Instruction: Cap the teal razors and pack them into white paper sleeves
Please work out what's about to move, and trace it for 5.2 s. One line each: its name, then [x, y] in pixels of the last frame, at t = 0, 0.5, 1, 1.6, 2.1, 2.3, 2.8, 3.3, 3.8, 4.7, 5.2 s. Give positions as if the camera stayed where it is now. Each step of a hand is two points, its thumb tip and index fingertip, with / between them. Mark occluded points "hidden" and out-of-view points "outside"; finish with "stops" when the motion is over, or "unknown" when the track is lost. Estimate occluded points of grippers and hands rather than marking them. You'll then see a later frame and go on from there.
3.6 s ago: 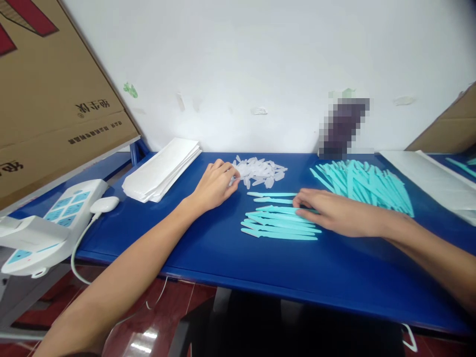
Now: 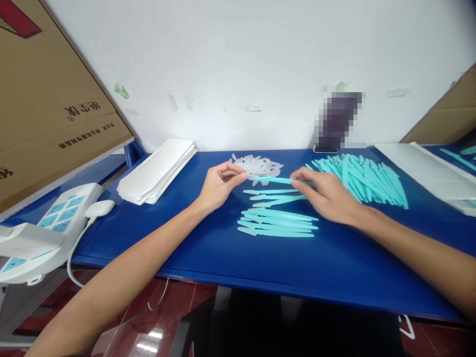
teal razor: [274, 179] [269, 191] [266, 188] hidden hidden hidden hidden hidden hidden hidden hidden
teal razor: hidden hidden hidden hidden [267, 207] [267, 200] [273, 182] [273, 178] [273, 181] [273, 185] [277, 193]
teal razor: hidden hidden hidden hidden hidden hidden hidden [283, 207] [283, 207] [283, 207] [298, 189]
left hand: [251, 176]/[243, 176] [234, 174]/[233, 176] [221, 172]/[213, 185] [230, 184]/[227, 179] [230, 181]/[231, 179] [237, 177]/[236, 174] [245, 174]/[241, 171] [248, 182]/[244, 171] [249, 180]/[245, 172] [252, 183]/[248, 180] [255, 188]/[256, 184]
right hand: [293, 182]/[292, 187] [287, 193]/[281, 193] [282, 204]/[276, 193] [279, 217]/[283, 216] [282, 208]/[291, 212] [283, 203]/[285, 205] [288, 187]/[288, 190] [289, 185]/[288, 187] [288, 186]/[287, 189] [287, 190]/[281, 181] [301, 170]/[295, 171]

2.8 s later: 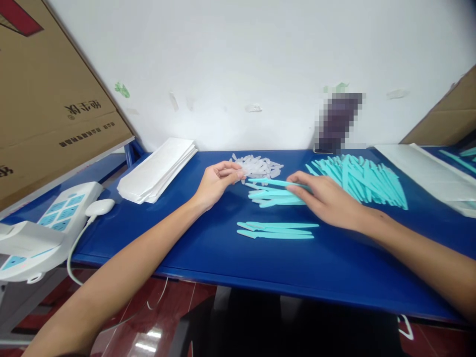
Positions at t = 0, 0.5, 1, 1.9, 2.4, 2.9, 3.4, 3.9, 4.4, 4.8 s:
teal razor: [273, 182] [273, 178] [273, 181] [273, 185] [277, 193] hidden hidden hidden hidden hidden
teal razor: hidden hidden hidden hidden [289, 163] [279, 179] [276, 182] [272, 184] [272, 191] hidden
teal razor: hidden [283, 207] [283, 207] [283, 207] [298, 189] [286, 207] [286, 207] [286, 207] [286, 207] [298, 192]
left hand: [245, 174]/[241, 171] [248, 182]/[245, 171] [249, 180]/[245, 171] [252, 183]/[248, 180] [255, 188]/[256, 184] [238, 188]/[239, 189] [239, 184]/[235, 183] [245, 180]/[242, 183] [254, 189]/[251, 189] [253, 192]/[251, 189]
right hand: [288, 187]/[288, 190] [289, 185]/[288, 188] [288, 186]/[287, 190] [287, 190]/[281, 181] [301, 170]/[295, 171] [293, 183]/[288, 184] [290, 186]/[283, 185] [290, 187]/[280, 185] [285, 193]/[275, 192] [300, 172]/[295, 177]

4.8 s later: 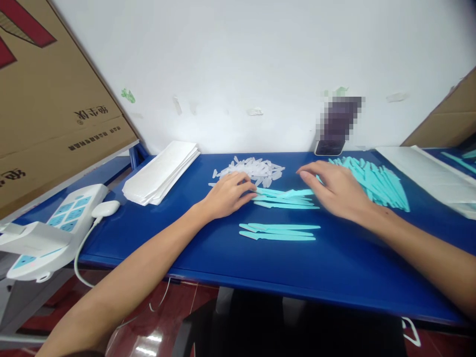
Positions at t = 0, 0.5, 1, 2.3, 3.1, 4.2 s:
teal razor: [283, 227] [283, 227] [283, 227] [283, 227] [276, 221] [274, 192]
teal razor: [299, 193] [289, 179] [282, 183] hidden hidden hidden
left hand: [255, 194]/[253, 191] [234, 186]/[231, 186] [240, 188]/[238, 189] [236, 185]/[234, 181] [244, 179]/[249, 173] [262, 192]/[257, 191]
right hand: [301, 174]/[296, 179] [293, 181]/[299, 194] [290, 186]/[288, 192] [284, 199]/[281, 197] [285, 224]/[288, 223] [288, 193]/[286, 197]

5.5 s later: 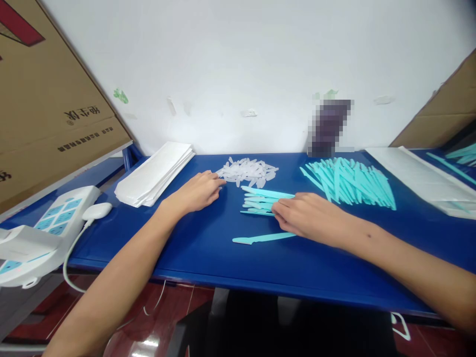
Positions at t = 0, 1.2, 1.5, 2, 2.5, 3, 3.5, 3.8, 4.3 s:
teal razor: [267, 238] [267, 238] [267, 238] [264, 236] [268, 186] [268, 185] hidden hidden hidden
teal razor: [264, 212] [267, 192] hidden hidden hidden hidden hidden hidden hidden
left hand: [218, 190]/[225, 187] [248, 190]/[247, 191] [236, 187]/[242, 182] [232, 187]/[236, 186] [243, 185]/[243, 185] [244, 185]/[244, 186] [243, 187]/[242, 189] [229, 189]/[214, 194] [250, 205]/[251, 187]
right hand: [278, 214]/[284, 220] [278, 197]/[278, 202] [274, 213]/[275, 214] [275, 232]/[279, 233] [287, 188]/[283, 188] [287, 188]/[282, 188] [280, 196]/[279, 199] [276, 214]/[270, 193] [282, 225]/[273, 195]

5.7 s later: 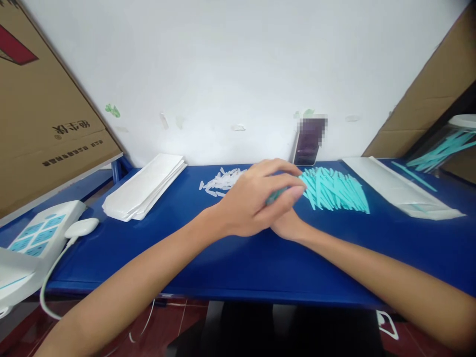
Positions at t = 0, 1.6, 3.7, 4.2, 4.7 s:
bundle of capped teal razors: [278, 195] [255, 198] hidden hidden hidden
white paper sleeve: hidden [127, 140] [285, 236] [361, 193] [390, 177]
left hand: [295, 191]/[308, 192] [116, 131]/[147, 136] [253, 238]/[278, 208] unknown

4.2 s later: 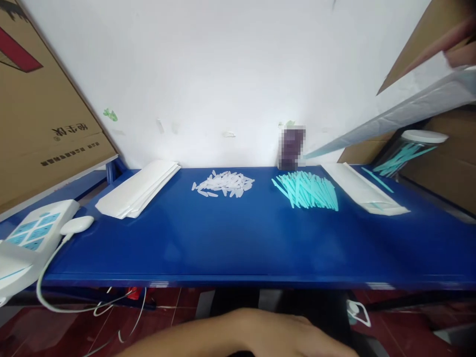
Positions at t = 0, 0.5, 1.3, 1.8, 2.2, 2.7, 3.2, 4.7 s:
white paper sleeve: [325, 193] [354, 181] [341, 185] stops
bunch of uncapped teal razors: hidden hidden [288, 187] [263, 207] [241, 217] [245, 218] [243, 216] [241, 220]

